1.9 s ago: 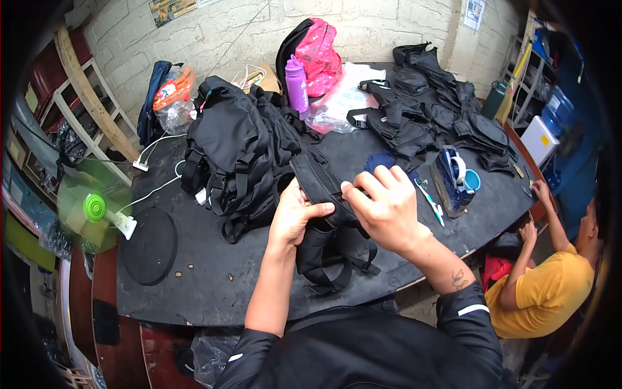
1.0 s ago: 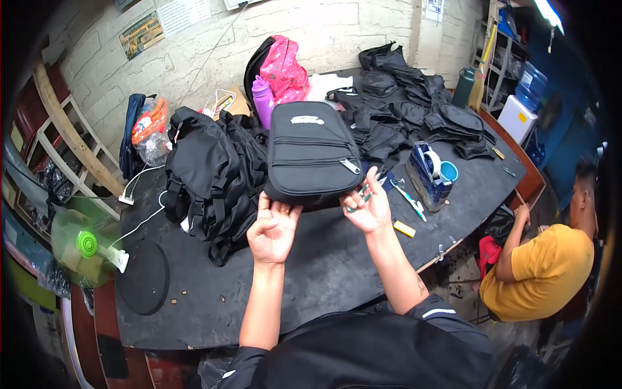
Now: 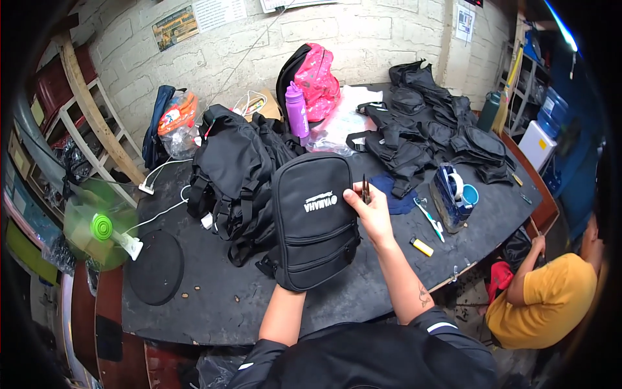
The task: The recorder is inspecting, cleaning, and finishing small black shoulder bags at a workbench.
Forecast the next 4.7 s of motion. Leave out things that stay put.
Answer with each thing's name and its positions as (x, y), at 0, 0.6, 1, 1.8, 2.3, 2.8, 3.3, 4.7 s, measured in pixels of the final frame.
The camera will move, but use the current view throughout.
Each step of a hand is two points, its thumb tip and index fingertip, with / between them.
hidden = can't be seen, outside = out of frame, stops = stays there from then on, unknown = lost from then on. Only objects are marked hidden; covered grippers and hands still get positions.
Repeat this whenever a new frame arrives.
small black Yamaha shoulder bag: (314, 220) (318, 224) (320, 257) (309, 231) (315, 239) (316, 243) (309, 247) (302, 256)
teal thread snips: (365, 192) (370, 199) (335, 238) (355, 195) (367, 166) (371, 190) (371, 208) hidden
left hand: (294, 214)/(315, 198) (318, 228)/(324, 212) (340, 233)/(345, 224) (306, 226)/(314, 217) (318, 222)/(320, 208) (342, 226)/(337, 207) (331, 220)/(317, 200) (282, 244)/(288, 223)
right hand: (346, 192)/(347, 194) (349, 198)/(355, 185) (334, 237)/(330, 229) (359, 200)/(358, 184) (349, 173)/(356, 183) (358, 183)/(355, 200) (359, 199)/(350, 208) (379, 191)/(381, 202)

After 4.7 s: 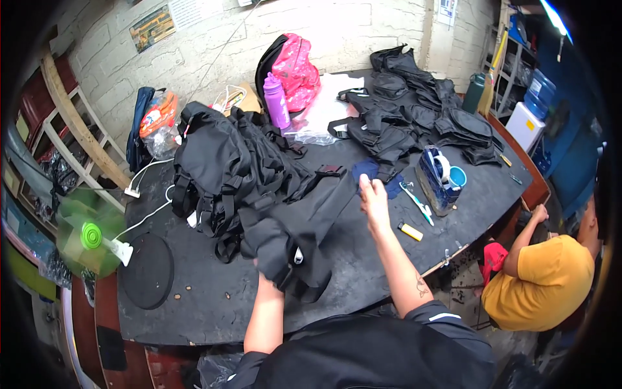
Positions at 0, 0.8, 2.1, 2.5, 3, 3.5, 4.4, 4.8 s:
small black Yamaha shoulder bag: (290, 248) (332, 225) (340, 219) (339, 240) (340, 250) (337, 254) (334, 251) (332, 256)
teal thread snips: hidden hidden hidden (385, 228) hidden hidden (397, 204) (342, 196)
left hand: (269, 237)/(273, 214) (287, 198)/(315, 190) (364, 261)/(361, 252) (329, 193)/(323, 160) (320, 203)/(322, 192) (307, 200)/(306, 197) (300, 206)/(309, 196) (320, 207)/(317, 202)
right hand: (364, 178)/(367, 188) (373, 148)/(312, 166) (344, 142)/(333, 147) (340, 179)/(333, 157) (337, 195)/(337, 175) (334, 197)/(336, 176) (395, 204)/(395, 200) (353, 201)/(351, 187)

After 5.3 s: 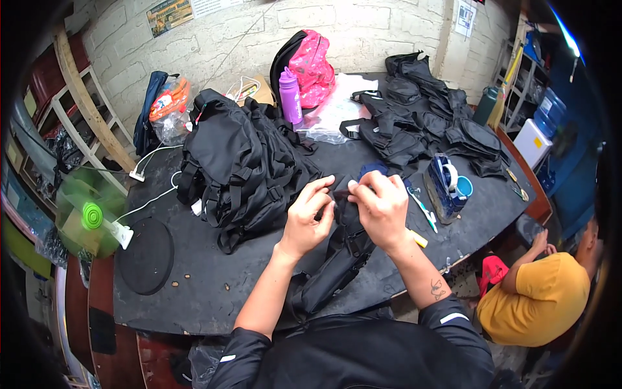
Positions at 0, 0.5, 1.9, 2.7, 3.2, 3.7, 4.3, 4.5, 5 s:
small black Yamaha shoulder bag: (338, 258) (340, 254) (341, 255) (339, 263) (337, 262) (337, 248) (337, 231) (336, 230) (346, 239)
teal thread snips: (346, 193) (366, 182) (362, 194) (335, 201) (334, 200) (403, 181) (405, 238) stops
left hand: (330, 204)/(331, 201) (323, 197)/(328, 188) (319, 201)/(317, 201) (323, 203)/(323, 197) (321, 201)/(320, 195) (292, 181)/(310, 169) (334, 164)/(339, 165) (323, 183)/(322, 182) (317, 200)/(321, 178)
right hand: (355, 194)/(356, 186) (342, 200)/(352, 176) (341, 205)/(350, 179) (347, 204)/(353, 199) (347, 205)/(351, 197) (398, 189)/(406, 183) (355, 207)/(364, 203) (359, 198)/(362, 199) (390, 186)/(377, 192)

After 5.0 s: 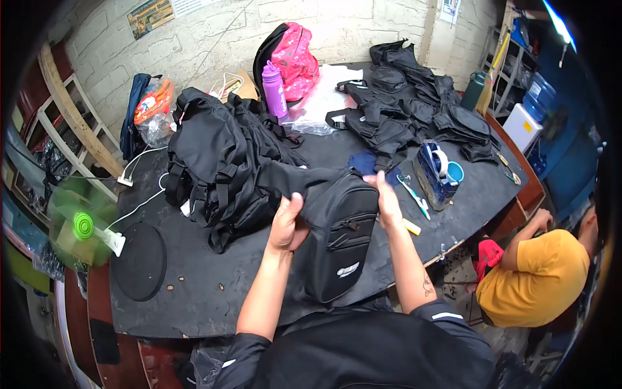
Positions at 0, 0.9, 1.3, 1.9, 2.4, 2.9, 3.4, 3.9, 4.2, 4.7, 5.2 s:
small black Yamaha shoulder bag: (335, 231) (326, 238) (329, 235) (340, 232) (323, 197) (327, 210) (328, 211) (332, 207) (335, 209) (329, 210) (324, 210)
left hand: (302, 194)/(305, 171) (318, 187)/(316, 184) (260, 170)/(271, 169) (284, 200)/(305, 198) (252, 173)/(257, 165) (254, 177)/(255, 177) (280, 174)/(270, 165) (275, 193)/(293, 192) (310, 222)/(296, 228) (307, 216)/(294, 222) (306, 215)/(292, 223)
right hand: (376, 175)/(364, 182) (331, 204)/(326, 191) (344, 229)/(338, 164) (399, 162)/(375, 151) (392, 148)/(382, 151) (376, 143)/(363, 144) (373, 143)/(360, 145) (373, 179)/(366, 193) (372, 222)/(373, 221) (371, 226)/(375, 226) (389, 219)/(392, 215)

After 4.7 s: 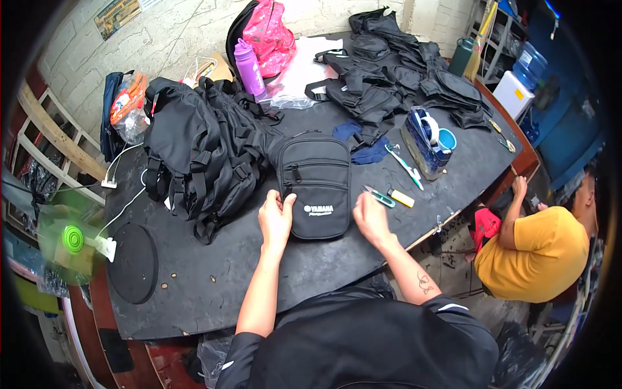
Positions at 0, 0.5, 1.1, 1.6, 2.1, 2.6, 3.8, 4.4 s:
small black Yamaha shoulder bag: (315, 187) (311, 188) (312, 189) (311, 189) (311, 189) (324, 190) (307, 177) (311, 180)
teal thread snips: (380, 196) (376, 188) (352, 188) (353, 193) (367, 210) (397, 209) stops
left hand: (293, 195)/(279, 203) (292, 195)/(278, 204) (292, 195)/(278, 204) (292, 195)/(279, 206) (278, 188)/(277, 197) (272, 174)/(291, 167) (217, 168)/(235, 146) (228, 170)/(230, 177)
right hand: (362, 200)/(365, 200) (380, 192)/(383, 187) (364, 190)/(362, 185) (366, 196)/(364, 192) (380, 215)/(380, 212) (370, 151)/(346, 156) (370, 122)/(367, 105) (380, 119)/(367, 106)

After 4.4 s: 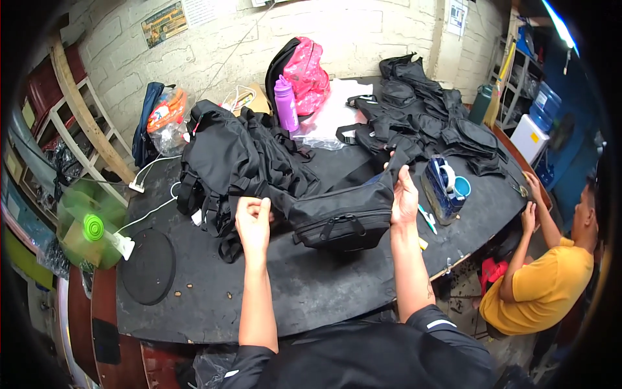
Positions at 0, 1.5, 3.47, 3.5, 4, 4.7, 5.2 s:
small black Yamaha shoulder bag: (340, 216) (338, 270) (339, 275) stops
yellow lighter: (423, 243) (423, 243) (343, 208) (343, 208) (342, 210) (374, 193) (350, 205)
left hand: (267, 196)/(267, 203) (274, 220)/(276, 209) (320, 181)/(321, 184) (320, 181)/(321, 184) (322, 183)/(322, 187) (354, 195)/(341, 185) (323, 173)/(330, 181)
right hand: (406, 166)/(396, 153) (359, 196)/(388, 174) (329, 204)/(341, 195) (329, 204)/(341, 196) (330, 206)/(341, 196) (356, 189)/(358, 199) (337, 199)/(350, 195)

